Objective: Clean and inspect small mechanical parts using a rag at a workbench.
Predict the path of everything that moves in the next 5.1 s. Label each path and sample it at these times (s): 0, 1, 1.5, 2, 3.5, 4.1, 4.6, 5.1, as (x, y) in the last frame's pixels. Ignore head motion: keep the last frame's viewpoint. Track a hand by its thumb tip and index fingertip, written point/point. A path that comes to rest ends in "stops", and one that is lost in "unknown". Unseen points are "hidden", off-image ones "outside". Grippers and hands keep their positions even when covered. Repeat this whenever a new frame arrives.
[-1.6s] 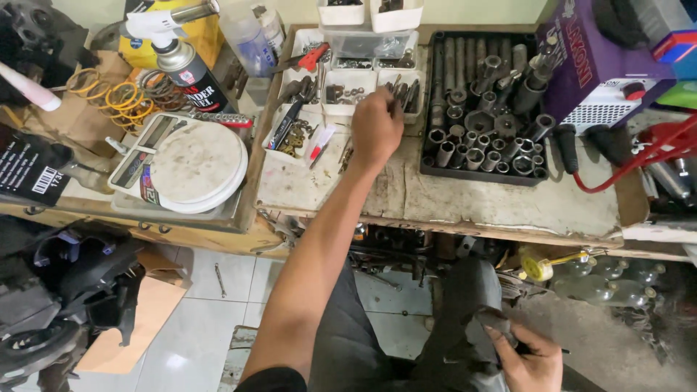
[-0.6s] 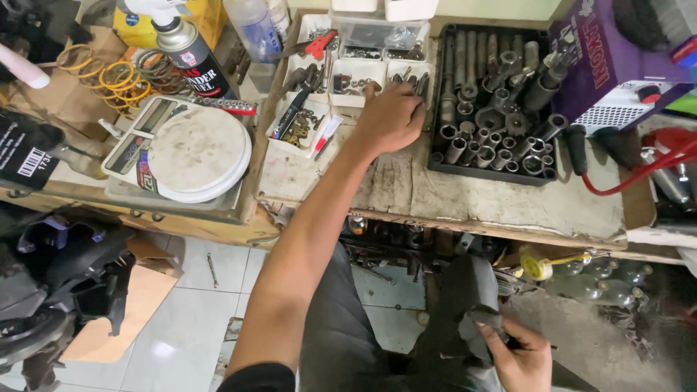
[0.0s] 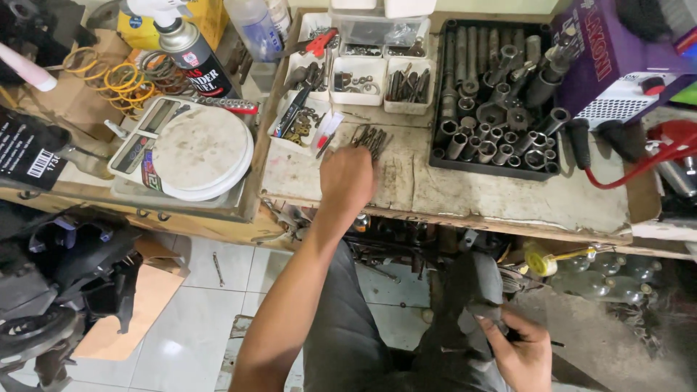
dark grey rag: (479, 329) (440, 255) (437, 280) (444, 289) (446, 284) (463, 291) (442, 306) (428, 338)
thin drill bit: hidden (394, 180) (433, 283) (448, 272) (442, 295) (434, 277) (435, 279) (432, 290)
left hand: (370, 165)/(360, 167) (397, 209)/(399, 204) (436, 296)/(444, 298) (441, 293)/(446, 296) (442, 309)/(451, 311) (428, 289)/(436, 280) (420, 312)/(437, 259) (435, 306)/(436, 292)
right hand: (484, 323)/(481, 320) (479, 277)/(485, 256) (459, 275)/(449, 275) (468, 290)/(462, 288) (472, 282)/(463, 274) (493, 282)/(484, 273) (443, 297)/(431, 292) (441, 305)/(425, 298)

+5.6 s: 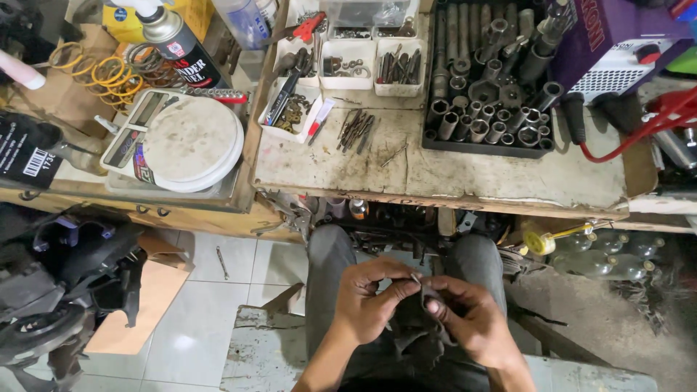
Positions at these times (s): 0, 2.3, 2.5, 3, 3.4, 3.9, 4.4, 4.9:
dark grey rag: (417, 324) hidden hidden hidden hidden (431, 256) (436, 279) (446, 266)
thin drill bit: (416, 280) (390, 34) hidden hidden hidden hidden hidden hidden
long steel drill bit: hidden hidden hidden hidden (351, 145) (386, 226) (448, 268) (452, 287)
left hand: (416, 288)/(416, 280) (390, 41)/(384, 39) (386, 40)/(381, 34) (343, 137)/(341, 138) (348, 163)/(344, 166) (375, 254)/(375, 248) (431, 310)/(430, 298) (441, 312)/(440, 299)

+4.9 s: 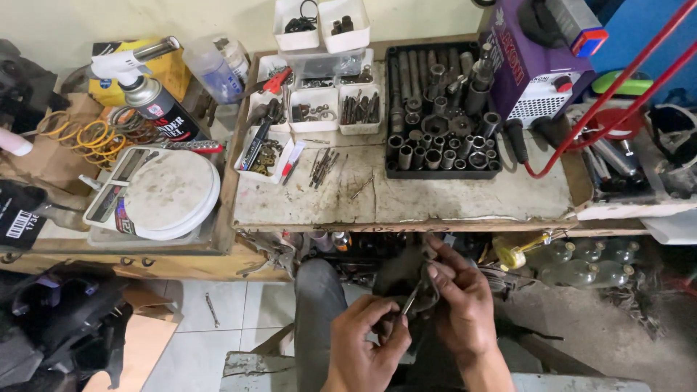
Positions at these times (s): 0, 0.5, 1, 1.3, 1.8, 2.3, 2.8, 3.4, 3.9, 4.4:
dark grey rag: (408, 281) (415, 280) (414, 291) (413, 295) (396, 337) (397, 302) (432, 294) (417, 300) (415, 303) (399, 295)
long steel drill bit: (411, 299) (410, 305) (403, 305) (410, 288) (379, 293) (378, 301) (353, 285) (414, 278) (414, 280) (414, 291)
left hand: (403, 324)/(401, 312) (401, 326)/(400, 317) (396, 321)/(397, 313) (393, 322)/(393, 311) (376, 300)/(371, 264) (363, 290)/(355, 316) (340, 282)/(344, 302) (401, 310)/(398, 304) (400, 308)/(405, 310) (400, 316)/(409, 299)
right hand: (431, 273)/(429, 239) (439, 274)/(433, 242) (416, 296)/(412, 278) (419, 292)/(418, 289) (394, 308)/(399, 328) (397, 316)/(385, 298) (445, 282)/(450, 312) (413, 300)/(410, 288) (435, 293)/(406, 269) (403, 311)/(403, 267)

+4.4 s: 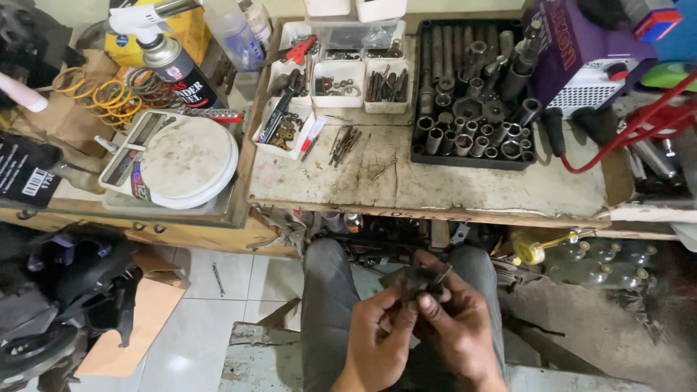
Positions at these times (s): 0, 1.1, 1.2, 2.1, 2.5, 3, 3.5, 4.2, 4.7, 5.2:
dark grey rag: (416, 285) (427, 329) (440, 329) (457, 311) (453, 295) (472, 305) (495, 327) (466, 315) (464, 319) (452, 284)
long steel drill bit: (433, 283) (326, 216) (333, 192) (386, 169) (398, 189) (392, 80) hidden hidden hidden hidden
thick dark drill bit: hidden hidden hidden hidden hidden hidden hidden hidden (344, 141) (430, 248)
left hand: (418, 309)/(429, 292) (331, 227)/(326, 217) (323, 199)/(316, 193) (385, 178)/(382, 174) (404, 199)/(408, 197) (389, 88)/(390, 92) (372, 80)/(372, 75) (345, 162)/(340, 163) (341, 168)/(335, 163) (423, 262)/(427, 256)
right hand: (419, 303)/(422, 257) (432, 311)/(425, 313) (445, 307)/(437, 311) (475, 297)/(463, 285) (475, 296)/(472, 272) (518, 288)/(497, 292) (514, 307)/(495, 307) (465, 297)/(462, 285) (467, 297)/(464, 286) (465, 268)/(464, 250)

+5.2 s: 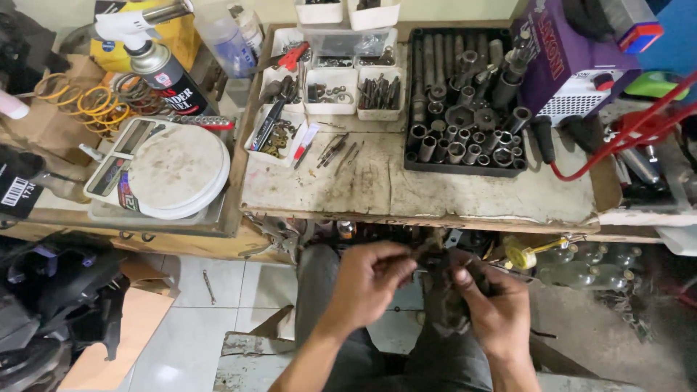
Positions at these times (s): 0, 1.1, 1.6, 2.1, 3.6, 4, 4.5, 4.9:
dark grey rag: (444, 292) (435, 289) (389, 286) (422, 342) (399, 308) (407, 345) (506, 322) (483, 352)
thick dark drill bit: (423, 257) (416, 277) (389, 302) (408, 322) (391, 307) (356, 283) (310, 251) (361, 74)
left hand: (416, 271)/(419, 265) (411, 292)/(420, 291) (383, 317)/(381, 321) (382, 334)/(383, 336) (378, 323)/(381, 327) (388, 340)/(386, 342) (294, 269)/(299, 270) (363, 87)/(356, 88)
right hand: (457, 276)/(456, 257) (448, 281)/(445, 262) (405, 308)/(396, 284) (428, 324)/(435, 327) (409, 323)/(396, 292) (415, 342)/(417, 331) (579, 313)/(570, 320) (514, 349)/(508, 337)

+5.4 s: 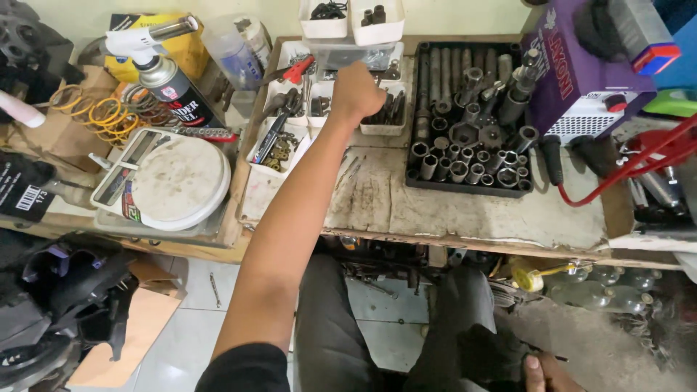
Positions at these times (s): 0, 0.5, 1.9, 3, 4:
dark grey rag: (492, 357) (485, 363) (479, 338) (436, 296) (434, 310)
slim drill bit: hidden hidden (375, 177) (418, 291) (409, 258)
left hand: (375, 92)/(367, 87) (380, 95)/(366, 85) (373, 204)/(378, 191) (414, 294)/(417, 288) (410, 257)/(408, 261)
right hand: (536, 363)/(528, 372) (524, 362)/(517, 377) (512, 344)/(511, 332) (449, 308)/(444, 286) (459, 309)/(458, 297)

